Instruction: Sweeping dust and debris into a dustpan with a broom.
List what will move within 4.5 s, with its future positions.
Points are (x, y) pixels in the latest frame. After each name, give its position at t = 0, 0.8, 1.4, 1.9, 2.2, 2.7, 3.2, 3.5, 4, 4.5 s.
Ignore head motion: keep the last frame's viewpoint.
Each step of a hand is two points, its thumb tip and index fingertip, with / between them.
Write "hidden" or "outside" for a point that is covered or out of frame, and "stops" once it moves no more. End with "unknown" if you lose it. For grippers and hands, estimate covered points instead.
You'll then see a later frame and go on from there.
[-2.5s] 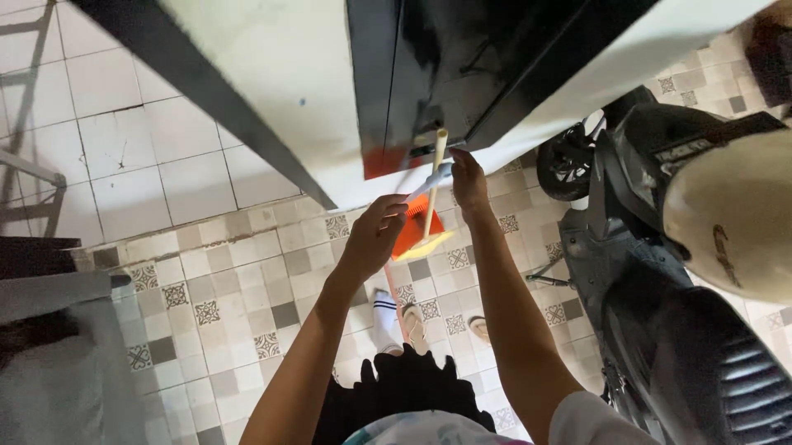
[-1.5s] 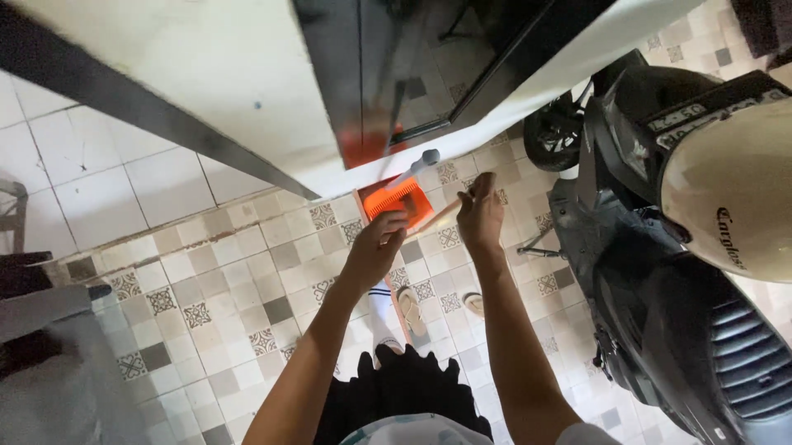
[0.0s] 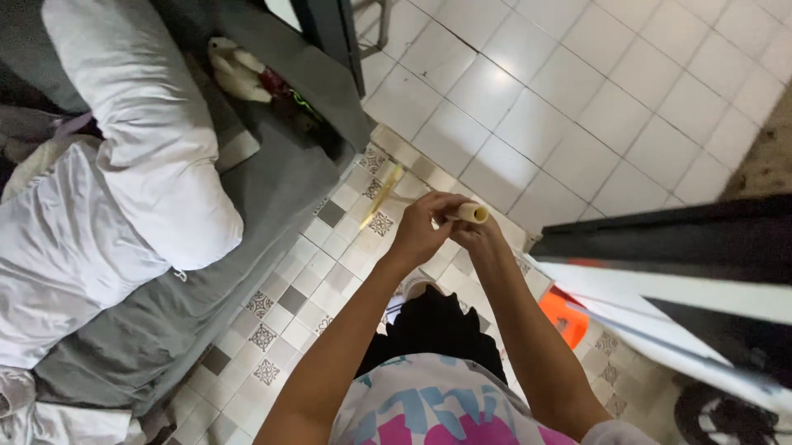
yellow broom with wooden handle: (427, 206) (381, 41) (366, 40) (444, 131) (431, 117) (489, 241) (504, 198) (557, 284) (589, 284) (550, 297)
left hand: (455, 222)/(469, 200) (321, 54)/(326, 53) (352, 19)/(359, 15) (399, 36)/(409, 34) (433, 67)/(443, 66) (483, 119)/(491, 123) (566, 177)/(573, 181) (583, 204)/(590, 208) (629, 238)/(636, 246) (631, 268)/(631, 277)
right hand: (457, 194)/(458, 198) (403, 80)/(398, 84) (385, 107)/(383, 106) (427, 190)/(430, 191) (412, 175)/(417, 175) (451, 269)/(455, 273) (477, 233)/(470, 232) (502, 302)/(501, 305) (528, 300)/(525, 298) (488, 265)/(478, 268)

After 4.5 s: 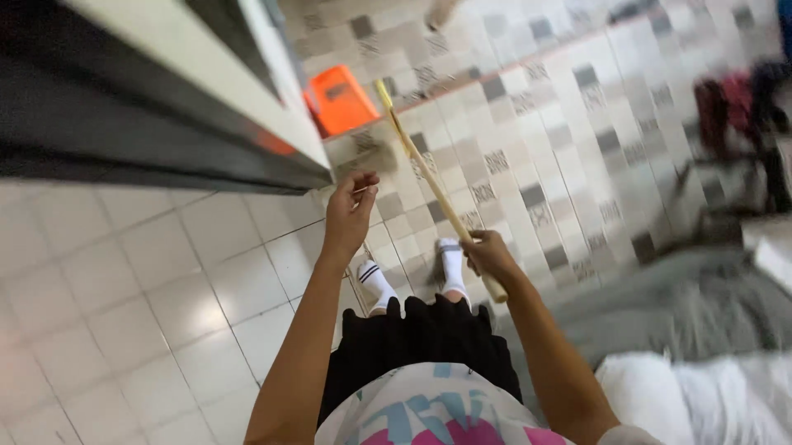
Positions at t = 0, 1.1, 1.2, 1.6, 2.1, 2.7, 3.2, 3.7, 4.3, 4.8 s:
yellow broom with wooden handle: (433, 185) (493, 254) (508, 282) (505, 321) (456, 167) (545, 300) (504, 121) (626, 266) (623, 113) (700, 247)
left hand: (373, 187)/(375, 176) (473, 226)/(478, 214) (466, 234)/(472, 221) (460, 281)/(465, 268) (453, 195)/(457, 186) (523, 189)/(530, 182) (537, 141)/(542, 135) (634, 141)/(637, 136) (675, 131)/(676, 126) (730, 125)/(731, 122)
right hand: (462, 242)/(463, 238) (490, 298)/(487, 301) (492, 325)/(490, 325) (476, 322)/(475, 327) (455, 212)/(451, 213) (510, 298)/(501, 299) (493, 165)/(488, 167) (582, 260)/(577, 263) (604, 168)/(595, 169) (650, 239)/(647, 242)

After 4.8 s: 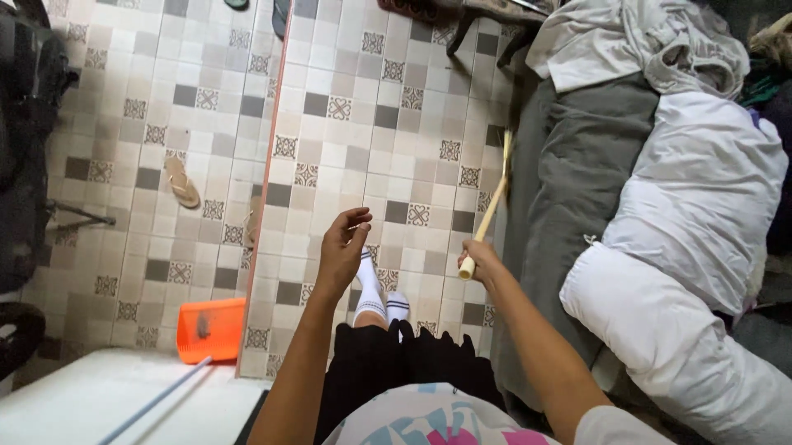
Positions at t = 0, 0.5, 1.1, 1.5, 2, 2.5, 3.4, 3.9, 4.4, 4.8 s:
yellow broom with wooden handle: (493, 206) (308, 153) (486, 152) (381, 83) (518, 66) (376, 7) (263, 60) (320, 72) (168, 108) (183, 188)
left hand: (366, 225)/(367, 211) (327, 151)/(329, 139) (342, 122)/(345, 113) (372, 77)/(373, 70) (420, 23)/(419, 15) (393, 19)/(391, 11) (240, 82)/(238, 74) (163, 110)/(160, 102) (119, 133)/(114, 127) (122, 139)/(117, 131)
right hand: (460, 243)/(462, 245) (337, 205)/(343, 208) (454, 182)/(456, 184) (395, 136)/(397, 138) (491, 110)/(492, 112) (403, 55)/(407, 57) (303, 98)/(312, 99) (300, 123)/(303, 125) (215, 124)/(221, 124) (216, 182)/(228, 173)

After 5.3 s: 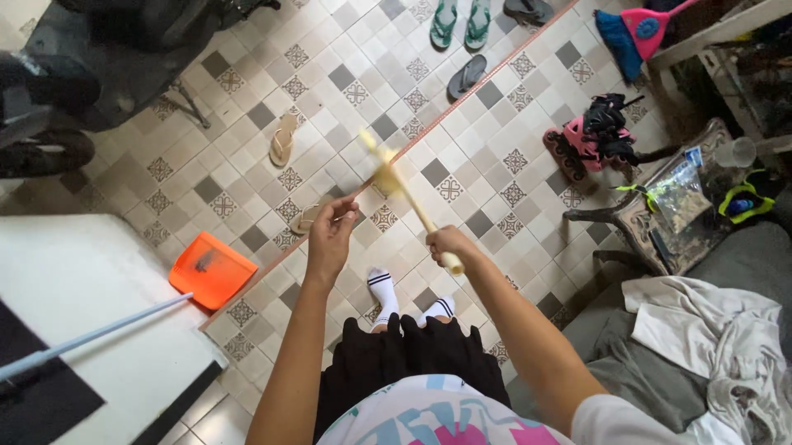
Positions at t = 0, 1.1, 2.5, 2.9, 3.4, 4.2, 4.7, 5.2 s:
yellow broom with wooden handle: (412, 201) (532, 178) (654, 19) (626, 2) (701, 5) outside outside outside
left hand: (352, 213)/(353, 199) (560, 151)/(562, 141) outside outside outside outside outside outside
right hand: (428, 241)/(431, 245) (514, 203)/(514, 206) (625, 76)/(625, 79) (613, 45)/(616, 54) (672, 50)/(672, 53) (692, 4)/(695, 9) outside outside

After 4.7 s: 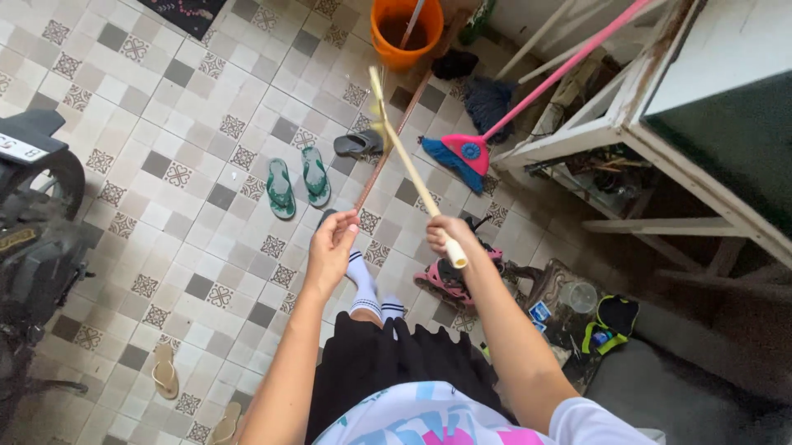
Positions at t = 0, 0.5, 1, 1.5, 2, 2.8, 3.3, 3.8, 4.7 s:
yellow broom with wooden handle: (411, 169) (398, 141) (214, 137) (154, 221) (132, 328) outside outside outside (70, 416)
left hand: (355, 228)/(355, 214) (276, 194)/(276, 182) (235, 213)/(231, 202) (186, 254)/(178, 247) (170, 394)/(161, 391) outside outside outside (143, 434)/(139, 431)
right hand: (429, 221)/(429, 223) (398, 186)/(404, 187) (273, 176)/(273, 179) (203, 226)/(213, 226) (153, 318)/(166, 315) outside outside outside (84, 425)/(82, 420)

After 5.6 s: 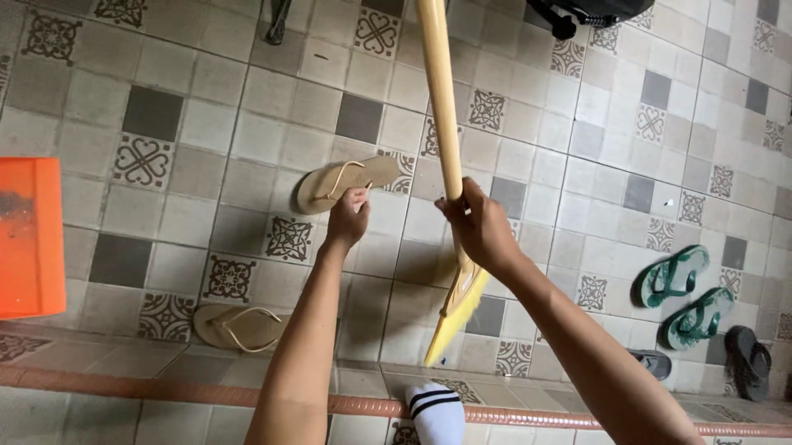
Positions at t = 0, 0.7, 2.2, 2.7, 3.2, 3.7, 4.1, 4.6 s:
yellow broom with wooden handle: (447, 136) (370, 194) (151, 254) (156, 248) (300, 238) (527, 296) (726, 360) outside
beige flip-flop: (344, 180) (333, 239) (126, 426) outside outside hidden hidden hidden
beige flip-flop: (243, 328) (243, 328) outside outside outside hidden hidden hidden
left hand: (368, 200)/(363, 190) (338, 250)/(334, 250) outside (144, 402)/(123, 395) (387, 341)/(367, 288) (613, 379)/(612, 361) (736, 437)/(723, 415) outside
right hand: (439, 203)/(461, 206) (407, 256)/(422, 251) (235, 320)/(256, 304) (238, 315)/(249, 300) (398, 316)/(408, 291) (554, 356)/(561, 343) (653, 417)/(677, 391) (690, 435)/(712, 420)

